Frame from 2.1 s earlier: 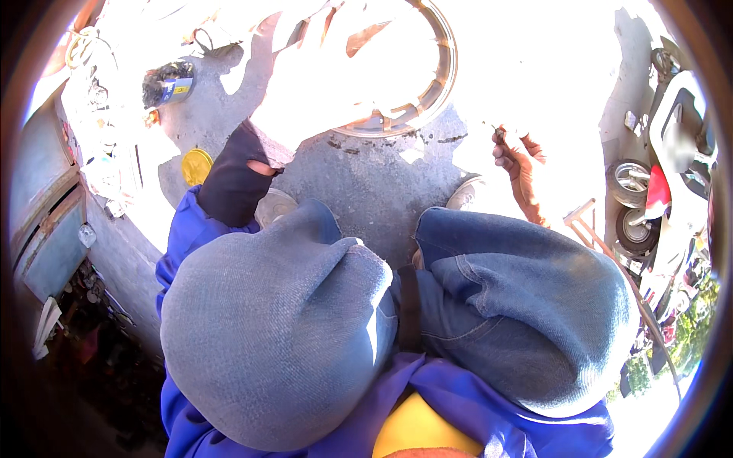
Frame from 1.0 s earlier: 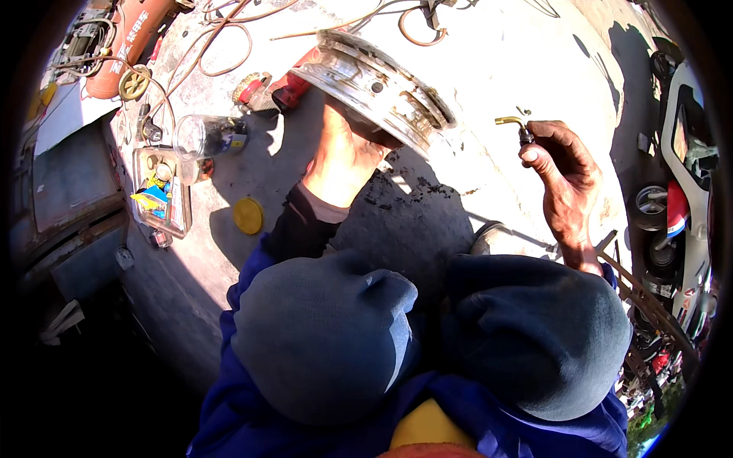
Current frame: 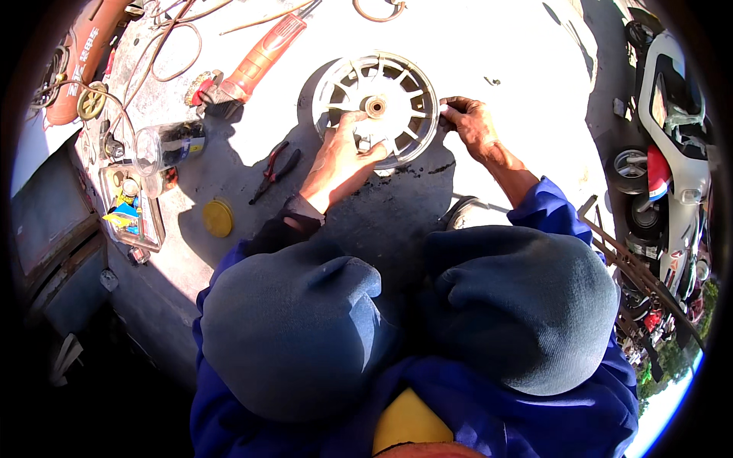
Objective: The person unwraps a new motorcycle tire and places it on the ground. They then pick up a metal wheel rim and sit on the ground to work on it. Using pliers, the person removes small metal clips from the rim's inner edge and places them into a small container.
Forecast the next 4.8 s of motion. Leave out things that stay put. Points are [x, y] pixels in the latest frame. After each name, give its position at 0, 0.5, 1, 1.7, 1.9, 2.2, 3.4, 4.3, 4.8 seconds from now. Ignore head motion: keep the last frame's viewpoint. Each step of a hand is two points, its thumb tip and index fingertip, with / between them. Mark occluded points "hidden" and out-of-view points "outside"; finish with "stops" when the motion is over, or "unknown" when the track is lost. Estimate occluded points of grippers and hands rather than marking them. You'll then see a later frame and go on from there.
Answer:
silver metal wheel rim: [376, 110] [375, 113] [374, 114] [384, 118] [378, 121] [376, 120] [373, 118] [391, 141] [393, 141]
red-handled needle-nose pliers: [274, 172] [274, 172] [274, 172] [274, 172] hidden hidden [430, 142] [443, 144] [462, 138]
left hand: [382, 141]/[361, 114] [409, 114]/[410, 99] [412, 111]/[411, 100] [428, 116]/[425, 104] [422, 115]/[420, 107] [419, 113]/[415, 106] [403, 109]/[413, 97] [414, 171]/[414, 104] [415, 177]/[415, 105]
right hand: [441, 103]/[437, 103] [430, 104]/[426, 102] [438, 106]/[428, 105] [343, 221]/[330, 212] [320, 225]/[311, 211] [326, 221]/[322, 204] [435, 124]/[429, 143] [433, 158]/[432, 163] [461, 160]/[468, 167]

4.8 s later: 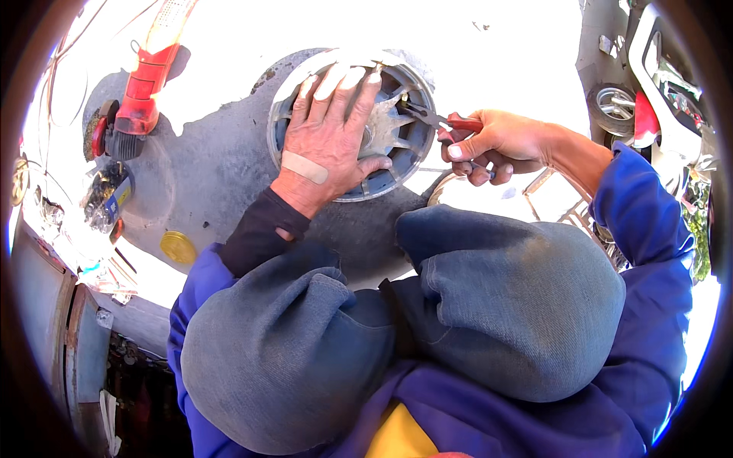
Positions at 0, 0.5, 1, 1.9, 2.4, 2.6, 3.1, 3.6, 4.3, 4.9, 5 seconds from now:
silver metal wheel rim: [352, 125] [348, 128] [347, 125] [349, 128] [349, 129] [346, 128] [348, 136] stops
red-handled needle-nose pliers: [449, 129] [443, 138] [453, 127] [452, 126] [427, 152] [447, 145] [442, 141] [408, 146] [416, 132] [431, 141] [446, 158]
left hand: [385, 162]/[378, 76] [372, 171]/[368, 85] [368, 169]/[370, 87] [371, 175]/[374, 92] [379, 156]/[372, 79] [380, 150]/[372, 76] [388, 158]/[365, 83] [384, 156]/[367, 85] [385, 156]/[367, 82] [383, 161]/[369, 90] [382, 162]/[366, 93]
right hand: [446, 153]/[453, 157] [439, 160]/[434, 172] [446, 154]/[455, 157] [452, 158]/[461, 167] [434, 159]/[425, 174] [463, 146]/[454, 168] [428, 138]/[440, 157] [415, 130]/[402, 147] [419, 157]/[430, 167] [431, 166]/[435, 174] [447, 175]/[444, 180]

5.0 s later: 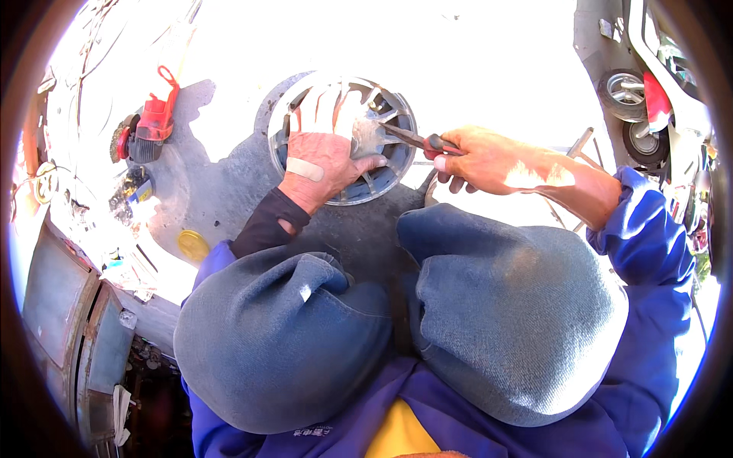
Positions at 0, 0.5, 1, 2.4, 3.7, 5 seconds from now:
silver metal wheel rim: [341, 137] [318, 140] [282, 168] [241, 161] [310, 133] [303, 133]
red-handled needle-nose pliers: [428, 143] [475, 108] [421, 146] [387, 149] [311, 96] [336, 109]
bent brass tire valve stem: hidden hidden [294, 169] [207, 149] hidden [252, 141]
left hand: [378, 158]/[355, 94] [350, 158]/[333, 120] [308, 201]/[263, 171] [258, 172]/[204, 149] [322, 131]/[297, 94] [294, 147]/[270, 125]
right hand: [432, 160]/[435, 169] [469, 123]/[457, 118] [432, 169]/[419, 132] [404, 164]/[388, 138] [333, 89]/[364, 105] [358, 106]/[389, 113]

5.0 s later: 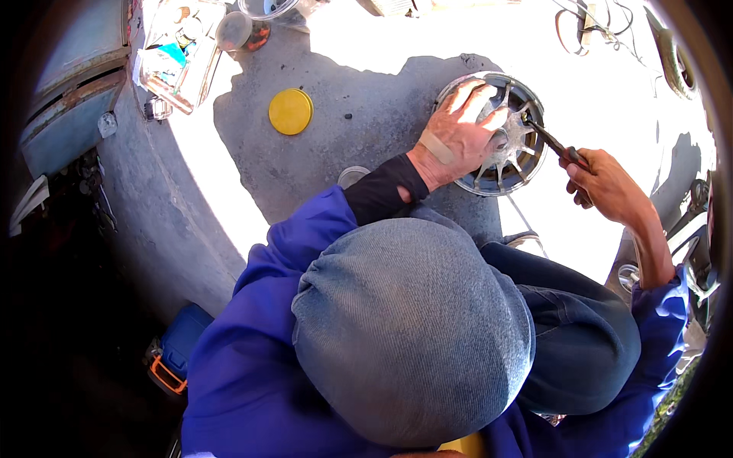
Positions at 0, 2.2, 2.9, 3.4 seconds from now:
red-handled needle-nose pliers: [564, 155] [511, 233] [445, 88] [361, 61]
bent brass tire valve stem: [526, 117] hidden hidden [553, 110]
left hand: [497, 138]/[503, 111] [519, 119]/[528, 103] [427, 103]/[420, 93] [417, 128]/[419, 89]
right hand: [566, 163]/[570, 181] [508, 244]/[511, 227] [579, 147]/[590, 101] [603, 329]/[647, 278]

